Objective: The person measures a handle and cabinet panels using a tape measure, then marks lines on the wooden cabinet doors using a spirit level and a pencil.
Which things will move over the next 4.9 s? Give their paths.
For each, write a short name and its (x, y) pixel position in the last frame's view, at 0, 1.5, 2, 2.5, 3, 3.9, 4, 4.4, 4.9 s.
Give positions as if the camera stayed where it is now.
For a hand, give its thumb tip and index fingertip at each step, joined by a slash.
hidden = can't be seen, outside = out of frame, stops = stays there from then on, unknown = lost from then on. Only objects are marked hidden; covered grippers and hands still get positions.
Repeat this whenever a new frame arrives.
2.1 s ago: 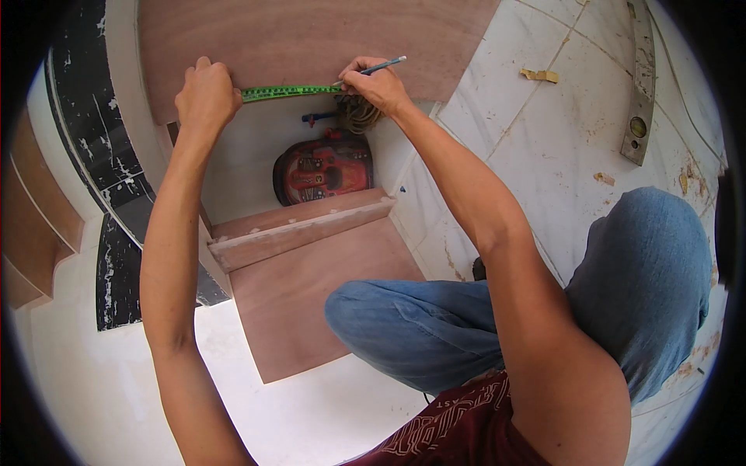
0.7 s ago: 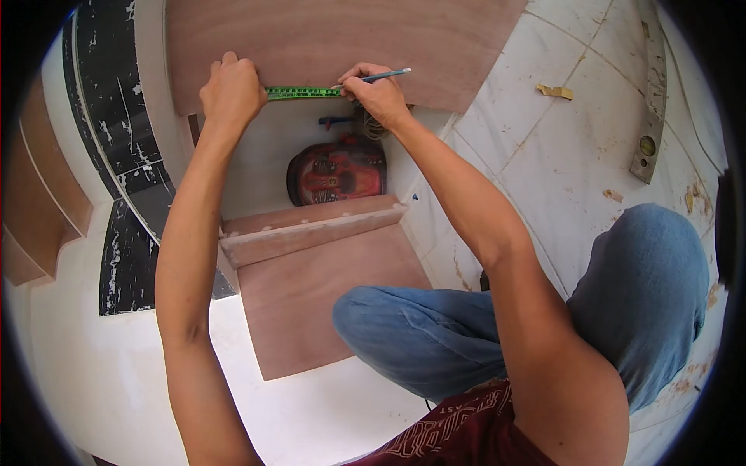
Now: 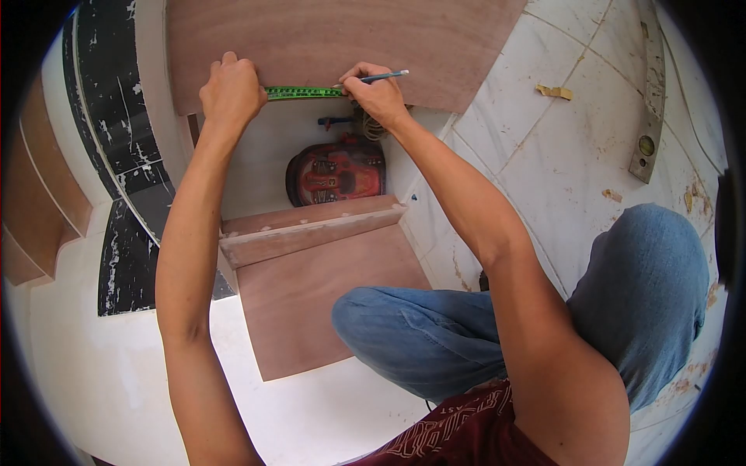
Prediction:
tape measure with green blade: (286, 92) (293, 93) (293, 92) (292, 92) (318, 98) (583, 157) stops
blue pencil: (377, 78) (415, 88) (415, 87) (423, 84) (509, 70) (604, 78) (616, 81) (590, 23) outside
left hand: (250, 87)/(250, 78) (249, 87)/(251, 78) (249, 87)/(251, 78) (249, 87)/(250, 80) (305, 99)/(308, 92) (580, 85)/(580, 84) outside (81, 121)/(86, 115) (78, 134)/(77, 124)
right hand: (345, 79)/(344, 85) (387, 84)/(386, 90) (387, 83)/(385, 88) (394, 81)/(389, 85) (485, 82)/(472, 76) (635, 73)/(626, 66) (612, 41)/(602, 42) outside outside

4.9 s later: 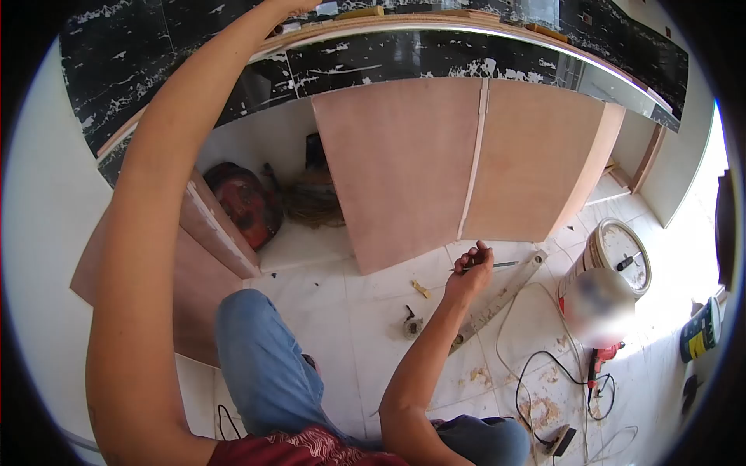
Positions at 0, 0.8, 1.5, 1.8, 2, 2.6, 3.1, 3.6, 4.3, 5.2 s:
tape measure with green blade: (413, 326) (413, 326) (413, 326) (413, 326) (413, 326) (413, 326) (413, 326) (413, 326) (413, 326) (383, 242)
blue pencil: (490, 266) (392, 230) (370, 203) (368, 206) (365, 210) (357, 209) (355, 208) (361, 209) (433, 285) (388, 240)
cream curved cabinet handle: hidden (384, 217) (364, 199) (363, 199) (362, 201) (354, 198) (349, 199) (351, 196) hidden hidden
pinkish plywood cabinet door: (402, 169) (402, 169) (402, 187) (401, 189) (400, 190) (394, 187) (391, 188) (395, 188) (397, 205) (371, 184)
left hand: outside (355, 201)/(358, 192) (336, 175)/(335, 168) (335, 173)/(336, 171) (334, 172)/(336, 169) (334, 179)/(331, 170) (339, 195)/(328, 168) (355, 203)/(332, 175) (348, 189)/(336, 186) (378, 254)/(383, 226)
right hand: (492, 250)/(479, 243) (370, 226)/(371, 225) (359, 210)/(362, 208) (360, 213)/(362, 209) (358, 215)/(360, 211) (354, 212)/(357, 209) (354, 212)/(355, 208) (354, 212)/(356, 209) (429, 290)/(436, 293) (382, 235)/(378, 246)

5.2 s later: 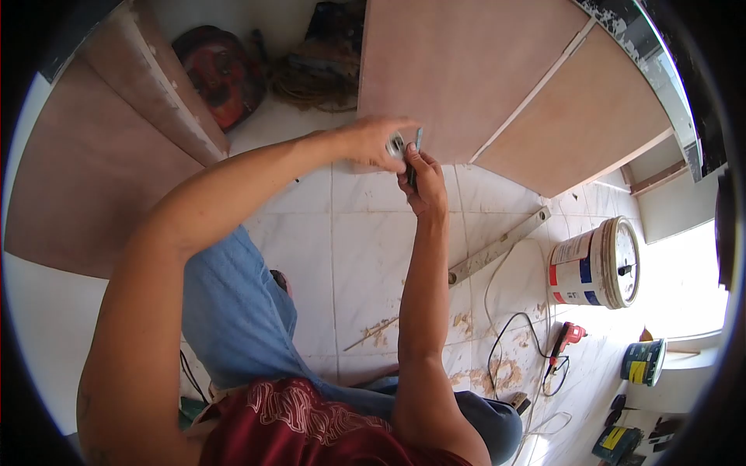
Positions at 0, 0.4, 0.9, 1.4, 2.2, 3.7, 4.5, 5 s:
tape measure with green blade: (396, 147) (375, 100) (332, 118) (357, 102) (353, 106) (356, 100) stops
blue pencil: (416, 151) (406, 87) (397, 114) (414, 116) (426, 127) (393, 102) (400, 121) (395, 118)
left hand: (405, 169)/(415, 132) (375, 117)/(365, 103) (338, 118)/(332, 121) (353, 101)/(348, 103) (350, 104)/(341, 109) (348, 97)/(350, 96) stops
right hand: (410, 143)/(401, 155) (381, 89)/(388, 95) (382, 111)/(372, 117) (401, 107)/(385, 111) (430, 106)/(395, 117) (382, 99)/(375, 105) (401, 112)/(395, 106) (395, 112)/(390, 104)

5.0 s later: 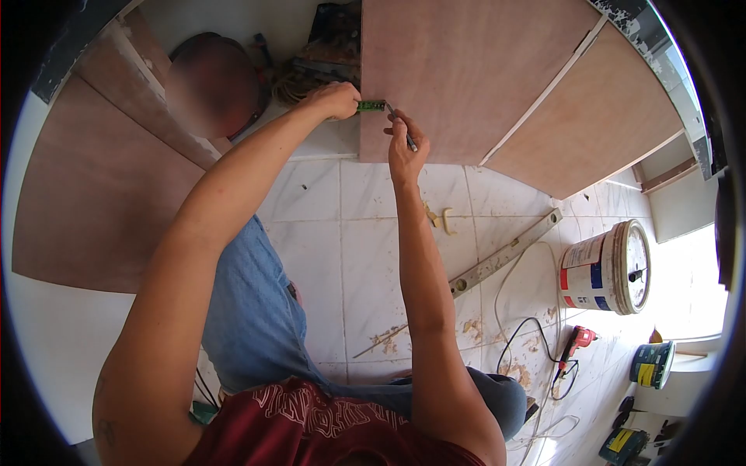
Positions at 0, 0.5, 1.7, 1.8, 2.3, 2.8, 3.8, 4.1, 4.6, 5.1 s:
tape measure with green blade: (365, 105) (366, 104) (366, 103) (366, 103) (366, 103) (366, 105) (375, 265) stops
blue pencil: (401, 126) (404, 128) (403, 127) (403, 127) (403, 126) (411, 129) (442, 200) (448, 217) (391, 175) (394, 153)
metal spirit level: (507, 253) (507, 253) (507, 253) (507, 253) (507, 253) (507, 253) (509, 245) (471, 194) (426, 149) (431, 121)
pinkish plywood cabinet door: (460, 72) (460, 72) (460, 72) (460, 72) (460, 72) (460, 72) (460, 72) (472, 108) (457, 79) (461, 66)
left hand: (351, 103)/(351, 106) (350, 102)/(349, 107) (346, 106)/(350, 109) (346, 105)/(351, 109) (348, 102)/(350, 107) (350, 108)/(350, 110) (408, 200)/(395, 184) (393, 130)/(369, 123) (366, 94)/(355, 85) (369, 146)/(350, 134)
right hand: (400, 119)/(395, 111) (401, 119)/(396, 111) (399, 117)/(396, 109) (399, 117)/(396, 109) (398, 115)/(396, 108) (412, 121)/(407, 114) (494, 240)/(493, 246) (468, 192)/(465, 188) (379, 141)/(379, 148) (395, 110)/(393, 118)

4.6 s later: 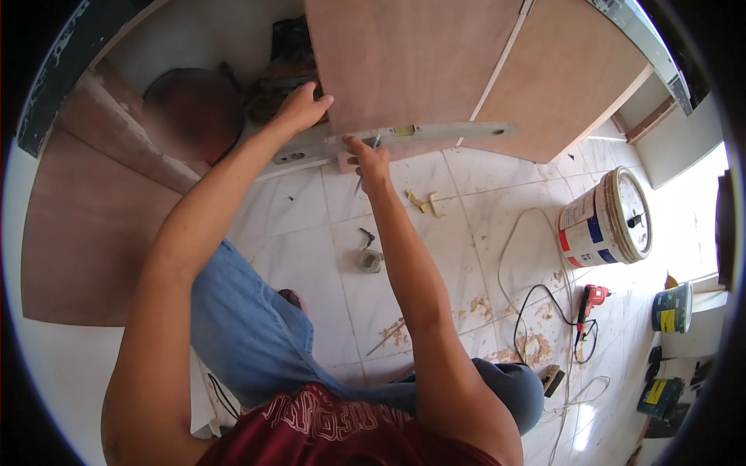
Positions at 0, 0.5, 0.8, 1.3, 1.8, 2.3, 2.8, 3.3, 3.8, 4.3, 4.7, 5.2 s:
blue pencil: (366, 169) (366, 147) (371, 147) (418, 139) (425, 141) (423, 137) (444, 135) (444, 133) stops
metal spirit level: (390, 135) (391, 108) (371, 104) (371, 98) (420, 100) (429, 99) (424, 99) (426, 100) (424, 99) (430, 100) stops
left hand: (328, 98)/(317, 91) (339, 145)/(322, 138) (331, 113)/(325, 111) (339, 113)/(324, 107) (338, 117)/(305, 116) (341, 115)/(322, 113) (356, 113)/(324, 102) (356, 112)/(316, 100) (358, 111)/(312, 99) (365, 113)/(313, 102) (365, 112)/(313, 101) unknown
right hand: (347, 138)/(350, 145) (357, 106)/(358, 115) (366, 103)/(366, 108) (419, 93)/(418, 101) (431, 96)/(429, 103) (435, 91)/(427, 98) (452, 91)/(446, 97) (452, 91)/(447, 96) (454, 91)/(448, 96) (459, 92)/(452, 95) stops

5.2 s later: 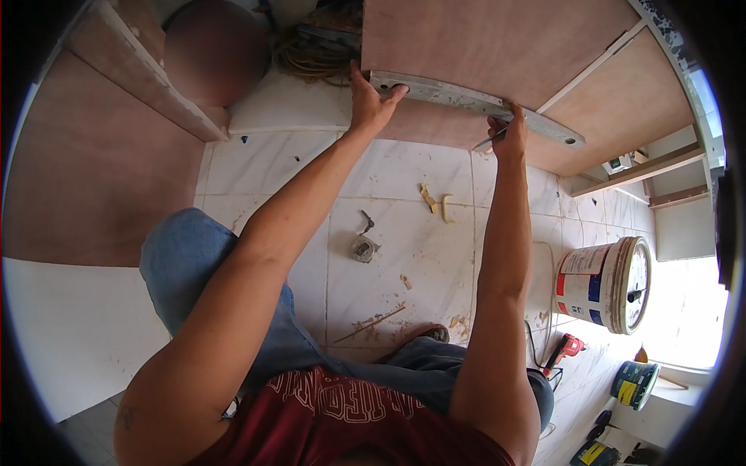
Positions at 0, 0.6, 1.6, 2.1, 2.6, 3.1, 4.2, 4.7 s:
blue pencil: (488, 140) (489, 139) (485, 143) (488, 138) (488, 138) (487, 139) (484, 142) (498, 113)
right hand: (516, 105)/(505, 102) (515, 103)/(504, 102) (519, 102)/(503, 100) (514, 101)/(502, 101) (514, 102)/(502, 101) (513, 102)/(502, 103) (501, 102)/(498, 105) (484, 90)/(499, 109)

